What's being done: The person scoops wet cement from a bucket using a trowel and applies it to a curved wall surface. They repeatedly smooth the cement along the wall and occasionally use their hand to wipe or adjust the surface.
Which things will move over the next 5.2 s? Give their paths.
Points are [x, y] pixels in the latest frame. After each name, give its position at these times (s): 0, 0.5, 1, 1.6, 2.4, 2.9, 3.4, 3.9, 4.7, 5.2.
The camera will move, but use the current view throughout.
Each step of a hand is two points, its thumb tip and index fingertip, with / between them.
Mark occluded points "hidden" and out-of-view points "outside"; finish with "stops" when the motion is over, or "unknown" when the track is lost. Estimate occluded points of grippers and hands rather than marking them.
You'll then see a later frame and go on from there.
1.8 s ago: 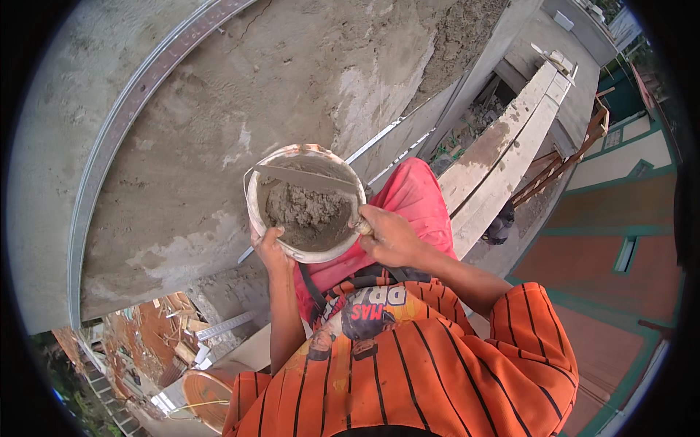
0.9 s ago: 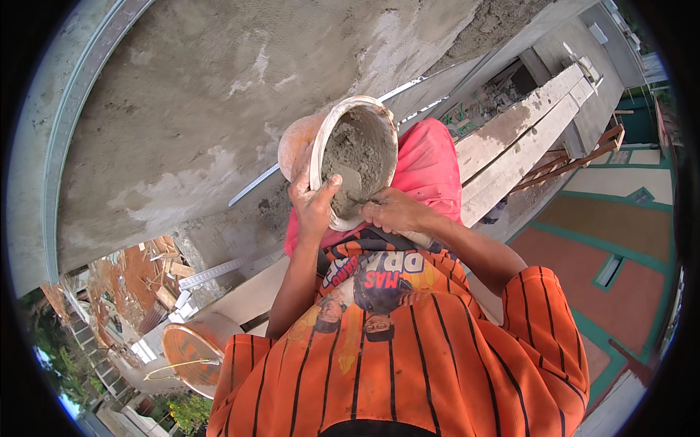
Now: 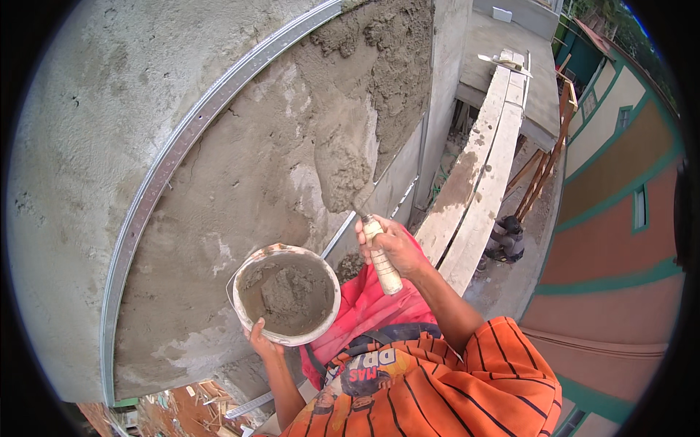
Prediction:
small orange cement bucket: [287, 295] [284, 296] [297, 293] [295, 300] [282, 297] [275, 307] [288, 297] [309, 291] [297, 294] [284, 295]
pointed trowel with pale handle: [355, 203] [514, 146] [330, 261] [332, 311] [357, 233] [414, 188] [318, 273] [345, 272] [329, 307] [326, 287]
left hand: [264, 322]/[250, 306] [262, 325]/[248, 309] [281, 322]/[264, 304] [281, 327]/[263, 307] [261, 328]/[246, 313] [255, 335]/[246, 321] [270, 328]/[255, 315] [298, 319]/[280, 296] [285, 326]/[267, 306] [269, 327]/[251, 308]
right hand: [371, 241]/[362, 229] [456, 124]/[479, 129] [356, 278]/[360, 266] [348, 322]/[353, 316] [367, 260]/[362, 254] [389, 195]/[402, 197] [345, 287]/[346, 275] [366, 281]/[367, 273] [342, 314]/[351, 312] [345, 304]/[342, 305]

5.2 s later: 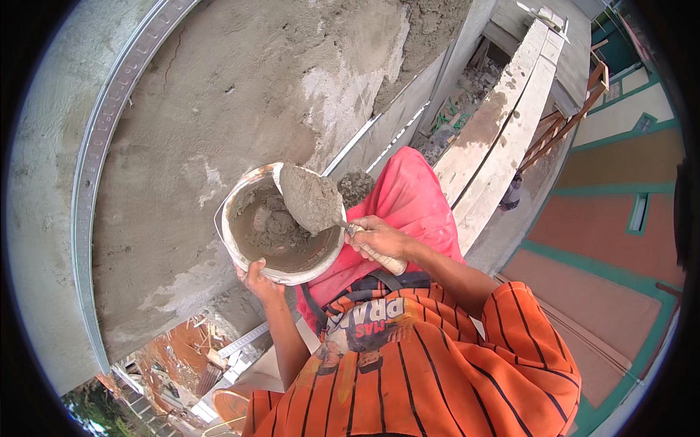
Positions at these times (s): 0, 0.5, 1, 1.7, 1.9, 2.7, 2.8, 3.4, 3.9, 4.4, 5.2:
small orange cement bucket: [282, 224] [272, 235] [265, 242] [266, 243] [269, 239] [270, 238] [271, 236] [313, 223] [309, 223] [313, 229] [290, 226]
pointed trowel with pale handle: [332, 219] [485, 115] [382, 119] [383, 89] [381, 89] [474, 113] [479, 128] [334, 183] [328, 203] [350, 224] [320, 241]
left hand: [264, 264]/[243, 240] [254, 276]/[236, 256] [251, 278]/[243, 260] [250, 277]/[244, 259] [253, 274]/[247, 255] [250, 274]/[238, 258] [251, 273]/[237, 257] [297, 259]/[279, 234] [302, 262]/[275, 236] [316, 266]/[295, 235] [279, 269]/[255, 247]
right hand: [354, 241]/[349, 240] [448, 115]/[460, 118] [371, 114]/[371, 114] [371, 90]/[377, 92] [363, 94]/[369, 94] [430, 106]/[440, 106] [438, 104]/[449, 111] [359, 215]/[359, 202] [354, 221]/[354, 211] [360, 234]/[364, 225] [333, 254]/[344, 259]

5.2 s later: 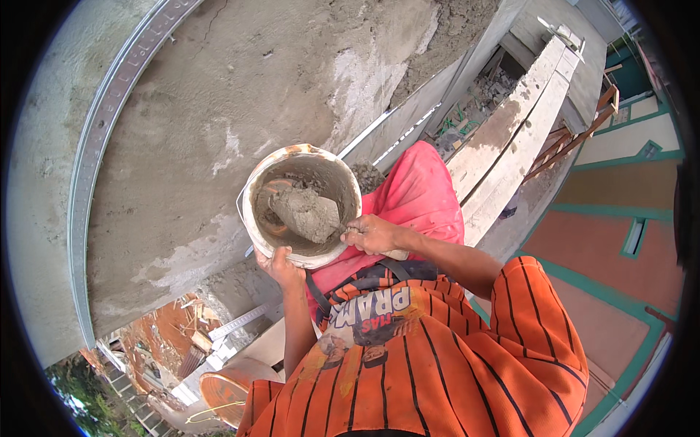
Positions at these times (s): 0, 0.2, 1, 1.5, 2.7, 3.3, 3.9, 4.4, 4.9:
small orange cement bucket: [302, 206] [299, 207] [295, 211] [309, 211] [316, 206] [332, 217] [308, 205] [291, 208] [289, 208]
pointed trowel with pale handle: [331, 224] [338, 209] [407, 70] [317, 175] [331, 175] [375, 188] [325, 239] [415, 115] [485, 82]
left hand: [286, 250]/[263, 224] [282, 252]/[259, 227] [277, 255]/[252, 230] [279, 247]/[263, 212] [295, 228]/[285, 191] [332, 252]/[331, 206] [287, 235]/[266, 208] [261, 234]/[243, 218] [261, 236]/[243, 220]
right hand: [343, 238]/[354, 245] [361, 236]/[356, 235] [379, 112]/[396, 99] [352, 213]/[346, 196] [362, 208]/[360, 193] [384, 208]/[391, 205] [338, 254]/[342, 257] [429, 167]/[416, 148] [449, 76]/[469, 78]

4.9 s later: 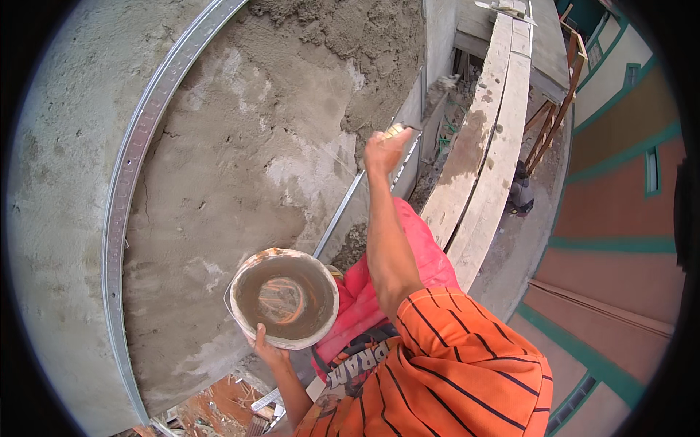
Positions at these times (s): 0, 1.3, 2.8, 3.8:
small orange cement bucket: [284, 298] [286, 296] [287, 298] [290, 316]
pointed trowel with pale handle: [421, 122] [367, 112] [342, 45] [216, 283]
right hand: [382, 134]/[404, 125] [361, 134]/[362, 119] [299, 53]/[312, 51] [276, 273]/[269, 254]

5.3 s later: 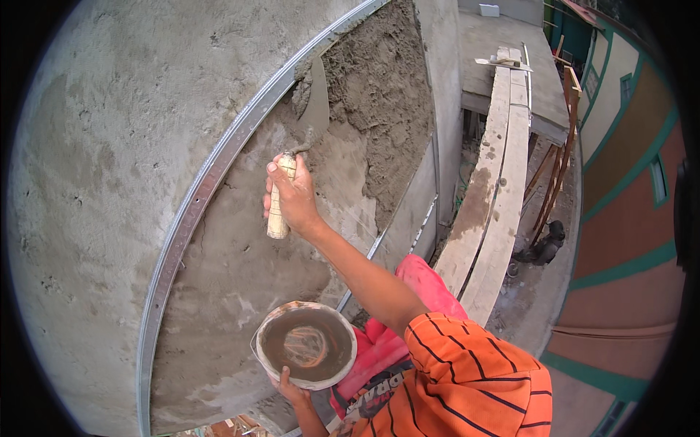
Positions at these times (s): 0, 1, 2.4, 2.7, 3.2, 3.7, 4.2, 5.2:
small orange cement bucket: [306, 345] [306, 345] [265, 407] outside hidden outside outside outside
pointed trowel with pale handle: [306, 133] [281, 212] [482, 233] hidden hidden hidden hidden hidden
left hand: [289, 370]/[273, 358] [288, 371]/[273, 360] [297, 404]/[275, 397] outside unknown
right hand: [271, 164]/[277, 165] [313, 246]/[314, 229] [495, 273]/[492, 261] [457, 230]/[464, 221] [289, 382]/[278, 376] outside outside/[362, 433] [366, 433]/[356, 431]

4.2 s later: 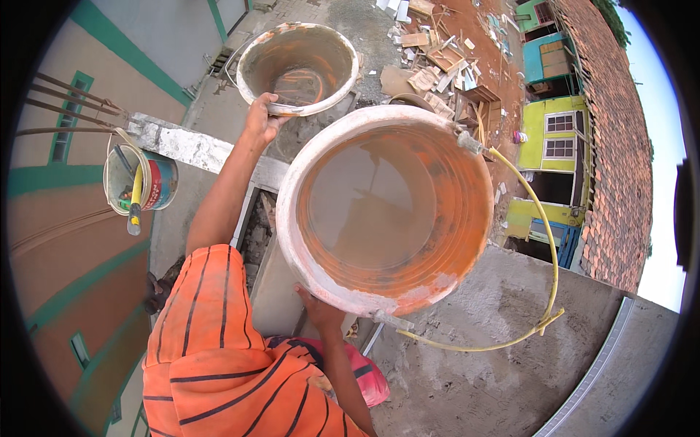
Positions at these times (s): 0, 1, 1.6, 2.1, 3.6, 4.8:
small orange cement bucket: [297, 70] [299, 113] [299, 113] hidden hidden hidden
left hand: [274, 94]/[280, 93] [258, 128]/[247, 105] [252, 139]/[248, 125] [242, 138]/[238, 128] [307, 282]/[333, 267] [299, 317]/[319, 298]
right hand: [298, 290]/[311, 277] [305, 304]/[319, 287] [307, 316]/[327, 298] [289, 298]/[316, 277] [467, 398]/[473, 395] [474, 393]/[478, 392]

